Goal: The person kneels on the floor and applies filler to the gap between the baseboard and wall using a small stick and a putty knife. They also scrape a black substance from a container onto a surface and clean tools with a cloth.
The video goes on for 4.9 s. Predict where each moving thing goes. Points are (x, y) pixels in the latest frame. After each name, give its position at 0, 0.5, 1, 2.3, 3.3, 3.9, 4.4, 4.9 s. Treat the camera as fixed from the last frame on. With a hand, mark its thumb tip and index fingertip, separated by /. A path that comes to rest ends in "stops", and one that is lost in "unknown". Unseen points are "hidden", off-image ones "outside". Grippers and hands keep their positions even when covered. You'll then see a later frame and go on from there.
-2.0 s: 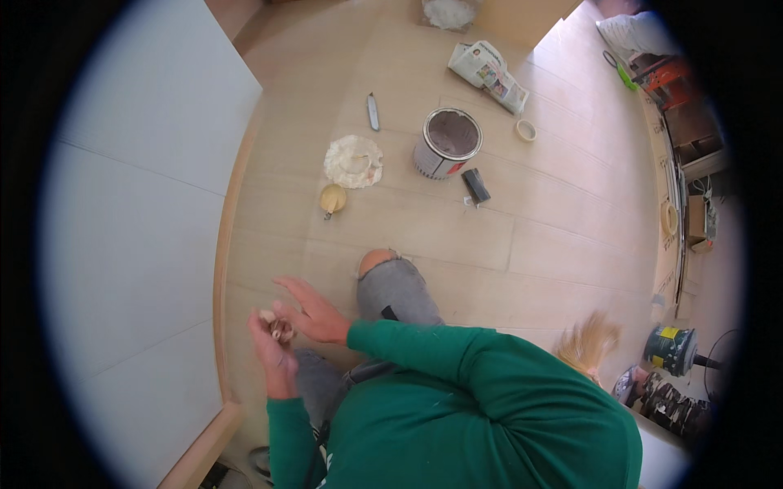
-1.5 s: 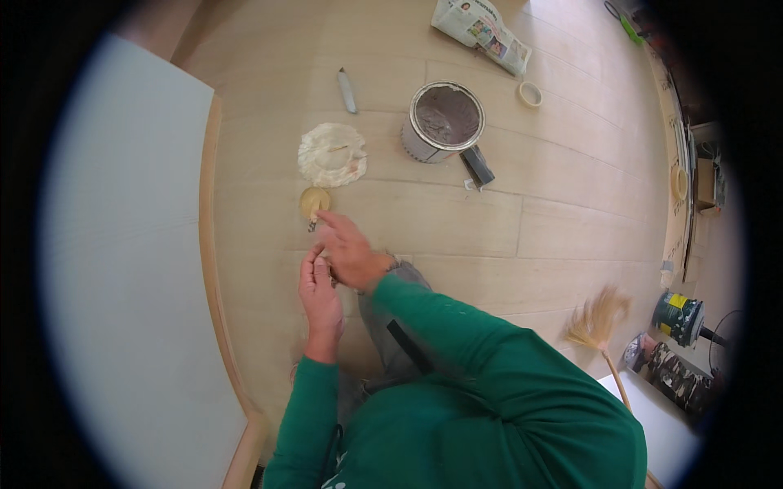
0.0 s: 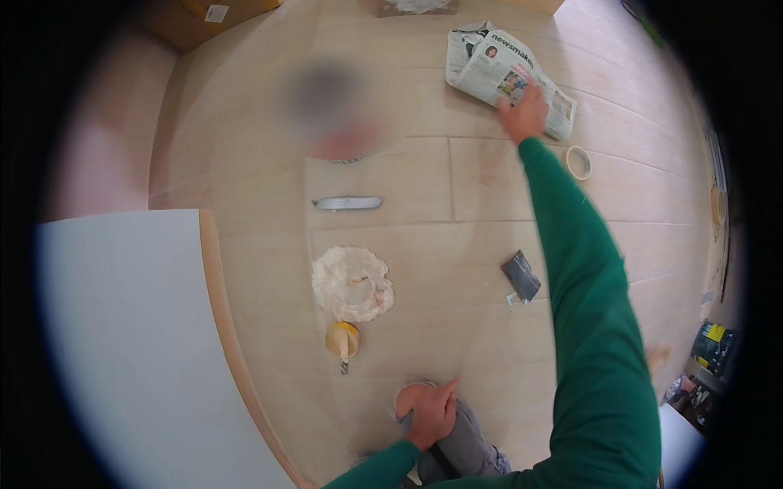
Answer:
newspaper sheet: (508, 78) (491, 100) (483, 96) (451, 281) (438, 289) (468, 296) (446, 305) (444, 299)
crumpled white rag: hidden (537, 101) (537, 101) (537, 101) (509, 325) (483, 471) outside (484, 326)
left hand: (451, 398)/(455, 384) (449, 399)/(454, 387) (446, 401)/(451, 391) (440, 320)/(427, 306) (464, 361)/(471, 337) (472, 354)/(485, 333) (455, 354)/(470, 340) (467, 368)/(474, 342)
right hand: (493, 96)/(521, 80) (491, 190)/(489, 173) (488, 145)/(482, 135) (500, 333)/(497, 328) (507, 311)/(490, 293) (520, 445)/(509, 427) outside (490, 319)/(489, 308)

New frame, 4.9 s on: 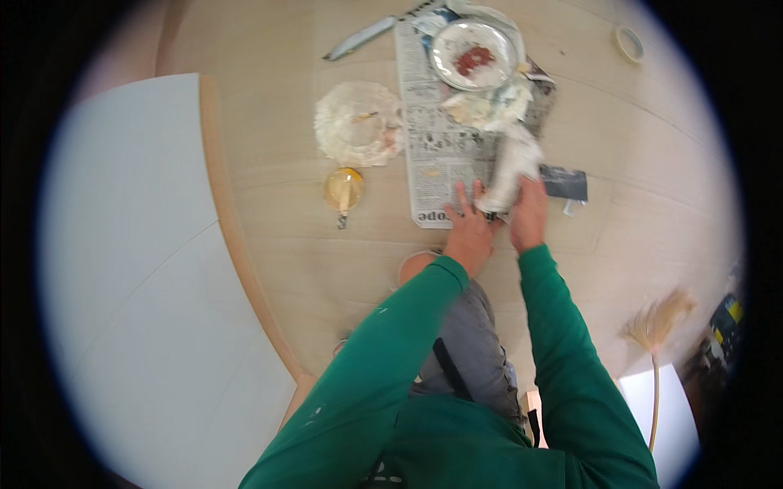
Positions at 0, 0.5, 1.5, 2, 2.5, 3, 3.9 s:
newspaper sheet: (465, 137) (450, 116) (442, 100) stops
round metal can lid: (473, 56) (473, 56) (473, 56) (473, 56) (489, 46) (481, 62) (481, 62)
crumpled white rag: (511, 169) (453, 156) (516, 175) stops
round cream stained cloth: (360, 123) (360, 123) (351, 123) (412, 137) (450, 165) stops
dark blue putty scraper: hidden hidden hidden hidden hidden (453, 19) (436, 33)
filler-smeared metal putty scraper: (428, 24) (428, 24) (428, 24) (428, 24) (428, 24) (428, 24) (421, 44)
left hand: (486, 245)/(497, 216) (485, 239)/(489, 209) (470, 210)/(472, 194) (468, 236)/(467, 210) stops
right hand: (518, 182)/(518, 171) (486, 154)/(472, 144) (382, 124)/(378, 106) (443, 163)/(444, 145) (421, 38)/(425, 30) (457, 18)/(448, 13) (444, 34)/(426, 10)

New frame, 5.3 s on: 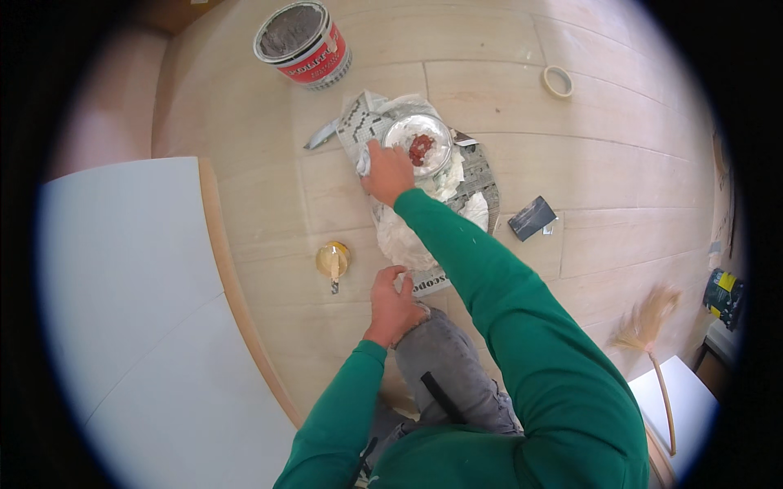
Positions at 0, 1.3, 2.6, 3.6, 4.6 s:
round metal can lid: (418, 145) (398, 154) (269, 81) (268, 21) (264, 28)
dark blue putty scraper: (365, 161) (485, 194) (467, 195) (467, 194) (472, 206)
left hand: (409, 278)/(403, 271) (357, 160)/(360, 164) (224, 83)/(234, 83) (231, 48)/(239, 46) (458, 222)/(453, 216)
right hand: (371, 172)/(375, 155) (471, 189)/(483, 181) (458, 202)/(476, 186) (458, 202)/(479, 185) (469, 200)/(468, 189)

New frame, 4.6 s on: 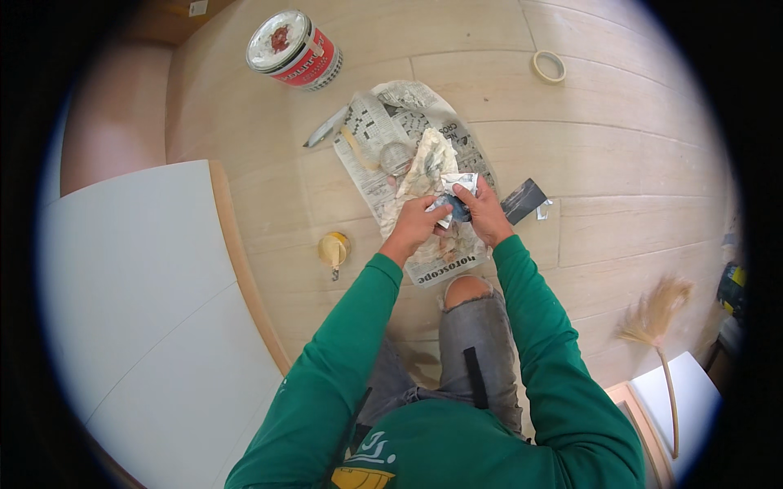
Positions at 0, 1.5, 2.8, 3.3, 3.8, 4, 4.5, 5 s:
dark blue putty scraper: (460, 192) (452, 201) (450, 189) (457, 192) (443, 197) (449, 192) stops
filler-smeared metal putty scraper: (442, 210) hidden (441, 190) (446, 187) (423, 184) (427, 185) (437, 187) (439, 185)
left hand: (448, 207)/(445, 204) (442, 220)/(438, 219) (444, 211)/(437, 214) (449, 209)/(443, 212) (437, 198)/(431, 204) (437, 198)/(431, 204) (440, 213)/(437, 216) (442, 205)/(438, 209)
right hand: (456, 186)/(456, 177) (448, 207)/(442, 204) (454, 203)/(448, 193) (459, 208)/(454, 190) (452, 206)/(443, 192) (452, 206)/(443, 194) (454, 197)/(446, 182) (453, 205)/(445, 189)

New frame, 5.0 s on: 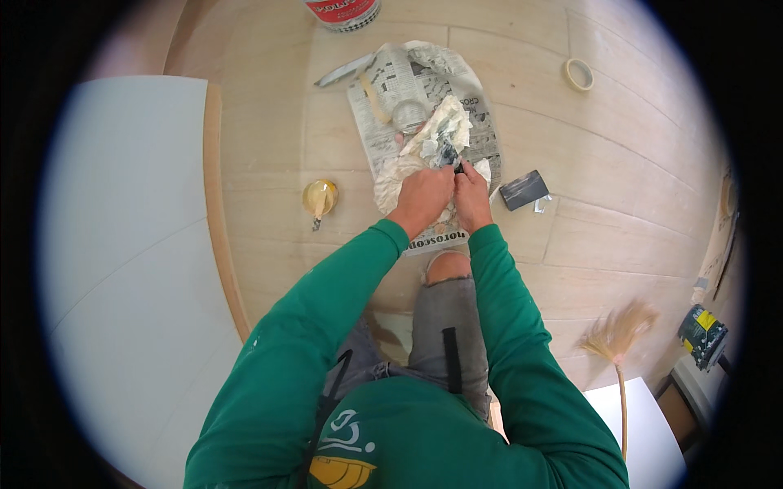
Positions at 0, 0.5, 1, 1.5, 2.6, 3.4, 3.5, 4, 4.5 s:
filler-smeared metal putty scraper: (445, 154) (447, 161) (449, 168) (449, 165) hidden hidden (454, 163) stops
right hand: (454, 178)/(447, 161) (449, 186)/(445, 170) (457, 182)/(451, 177) (456, 180)/(448, 169) (457, 179)/(447, 174) (457, 181)/(448, 167) stops

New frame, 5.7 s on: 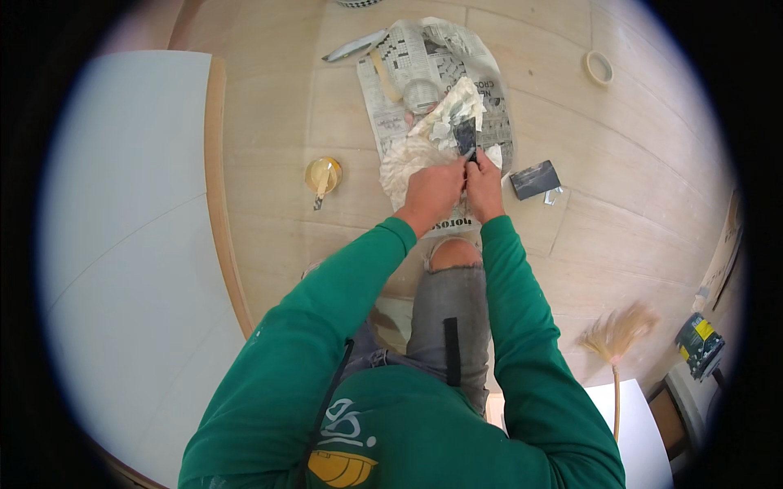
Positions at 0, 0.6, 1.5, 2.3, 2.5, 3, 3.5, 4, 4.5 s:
dark blue putty scraper: (466, 137) (491, 160) (464, 155) (423, 186) (403, 162) (392, 145) (402, 171) (419, 174) (432, 142)
filler-smeared metal putty scraper: (470, 154) (446, 149) (432, 175) (388, 148) (393, 128) (397, 128) (399, 147) (423, 152) (422, 132)
left hand: (456, 169)/(457, 160) (438, 145)/(436, 160) (417, 166)/(414, 186) (385, 162)/(392, 175) (384, 142)/(390, 153) (384, 157)/(386, 160) (392, 165)/(400, 160) (416, 169)/(425, 159) (422, 155)/(432, 142)
right hand: (466, 165)/(458, 153) (493, 177)/(485, 170) (465, 171)/(469, 159) (428, 182)/(417, 190) (408, 156)/(395, 165) (395, 142)/(387, 148) (409, 165)/(397, 171) (427, 171)/(418, 178) (438, 145)/(433, 147)

